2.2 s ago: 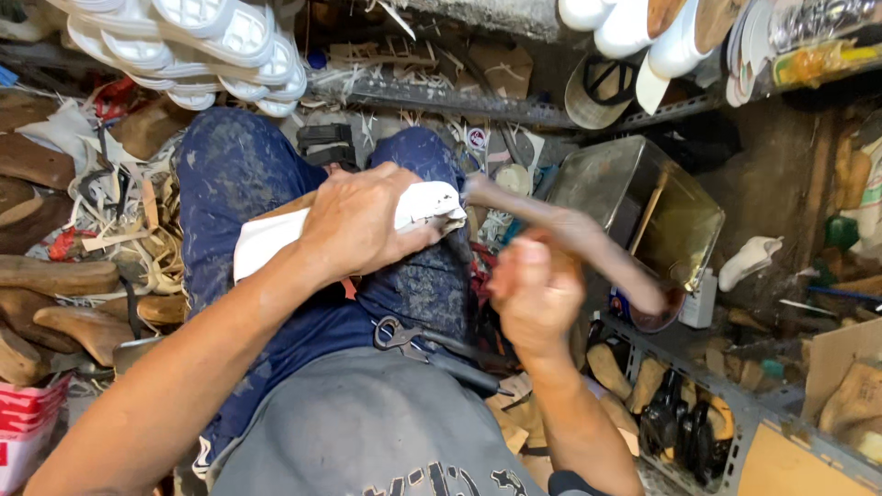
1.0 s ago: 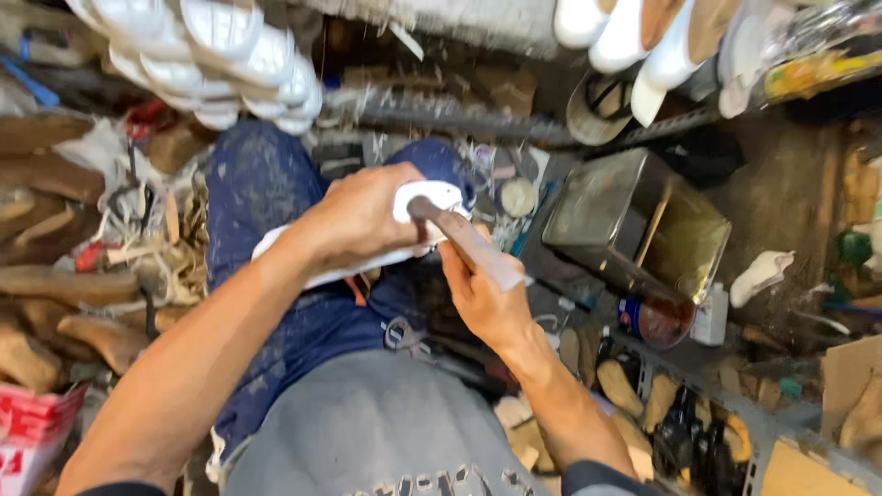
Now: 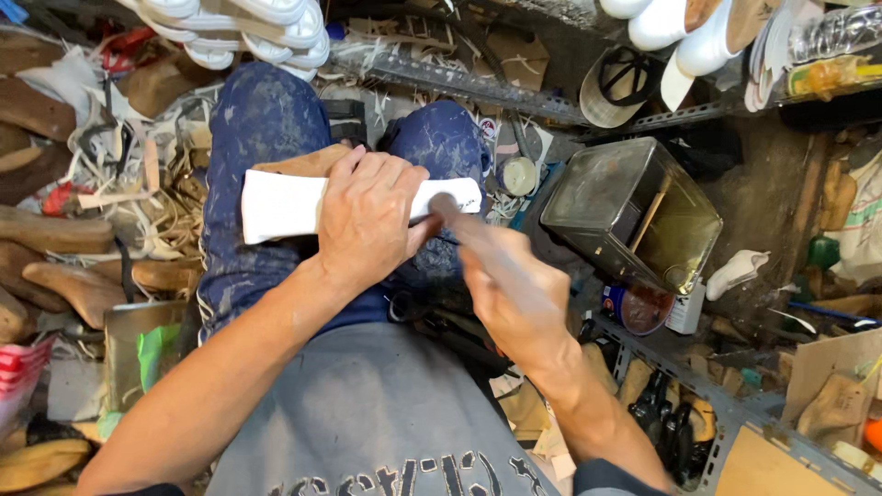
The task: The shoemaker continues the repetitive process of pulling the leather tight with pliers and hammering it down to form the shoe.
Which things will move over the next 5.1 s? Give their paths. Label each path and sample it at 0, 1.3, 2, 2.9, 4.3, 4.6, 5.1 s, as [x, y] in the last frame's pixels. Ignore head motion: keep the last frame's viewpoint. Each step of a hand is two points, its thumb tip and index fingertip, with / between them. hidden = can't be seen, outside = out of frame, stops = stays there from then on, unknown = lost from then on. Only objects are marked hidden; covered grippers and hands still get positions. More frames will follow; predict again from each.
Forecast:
white leather shoe on wooden last: [351, 200] [408, 221] [397, 174] [349, 186] [350, 172] stops
cobbler's hammer with wooden handle: [499, 262] [578, 242] [513, 252] outside outside stops
left hand: [445, 214]/[421, 178] [374, 262]/[366, 216] [376, 202]/[365, 171] [345, 219]/[349, 191] [310, 154]/[371, 149] [311, 146]/[370, 142] [314, 145]/[375, 135]
right hand: [460, 244]/[465, 249] [557, 248]/[546, 260] [489, 250]/[485, 237] outside [462, 101]/[459, 100] stops

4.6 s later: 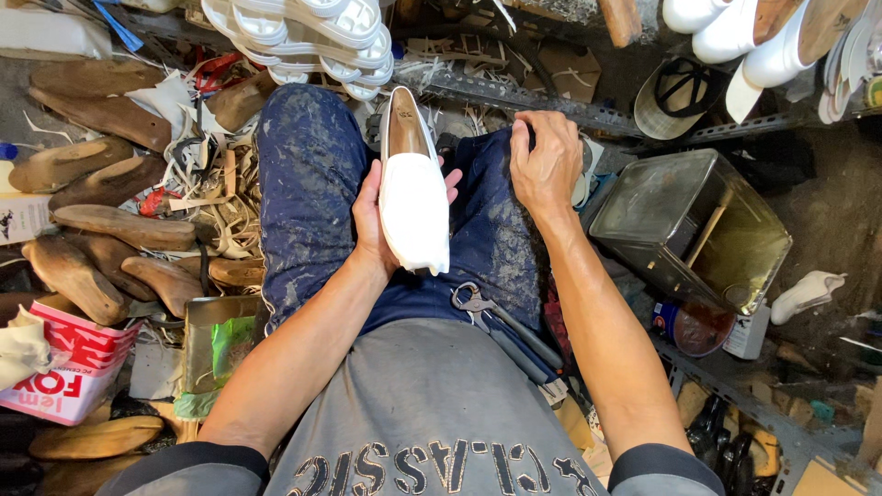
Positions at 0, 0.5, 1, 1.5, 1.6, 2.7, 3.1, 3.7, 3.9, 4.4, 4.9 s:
white leather shoe on wooden last: [412, 183] [417, 184] [431, 193] [458, 198] [457, 199] [446, 184] [429, 211] [440, 231] [445, 239] [454, 242] [460, 233]
metal pliers with dark handles: [502, 327] [502, 327] [502, 327] [502, 327] [502, 327] [495, 318] [511, 327] [445, 333] [448, 348] [474, 356] [490, 343]
left hand: [377, 160]/[429, 156] [382, 160]/[435, 150] [371, 236]/[459, 256] [458, 166]/[465, 125] [461, 173]/[469, 123] [403, 221]/[397, 175] [395, 254]/[397, 208] [389, 273]/[406, 234] [397, 282]/[411, 243] [398, 294]/[427, 258] [416, 290]/[433, 257]
right hand: [522, 120]/[518, 118] [524, 121]/[518, 118] [527, 165]/[517, 150] [468, 181]/[500, 174] [489, 178]/[504, 170] [507, 336]/[522, 327] [532, 341]/[483, 340] [451, 358]/[438, 310] [454, 367]/[432, 357] [475, 376]/[485, 399] [494, 366]/[480, 388]

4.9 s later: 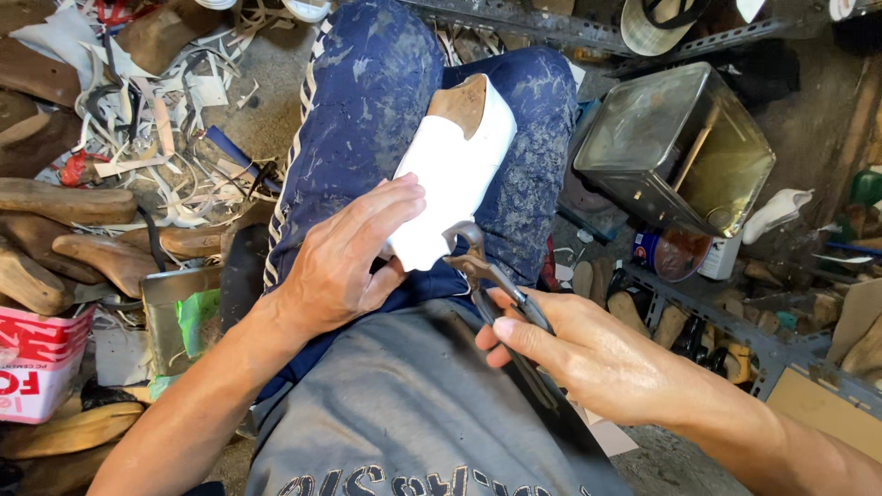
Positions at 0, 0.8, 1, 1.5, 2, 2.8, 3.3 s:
white leather shoe on wooden last: [451, 169] [442, 134] [435, 117] [448, 127] [438, 118] [425, 93] [437, 140]
metal pliers with dark handles: [496, 296] [476, 256] [471, 245] [482, 238] [477, 233] [463, 229] [457, 267]
left hand: [402, 243]/[419, 201] [401, 206]/[412, 168] [397, 189]/[410, 157] [380, 193]/[414, 167] [393, 180]/[412, 149] [381, 168]/[387, 129] [390, 217]/[398, 164]
right hand: [499, 320]/[484, 344] [483, 291]/[494, 327] [475, 279]/[482, 317] [508, 284]/[490, 276] [485, 270]/[497, 308] [470, 266]/[444, 287] [475, 313]/[457, 254]

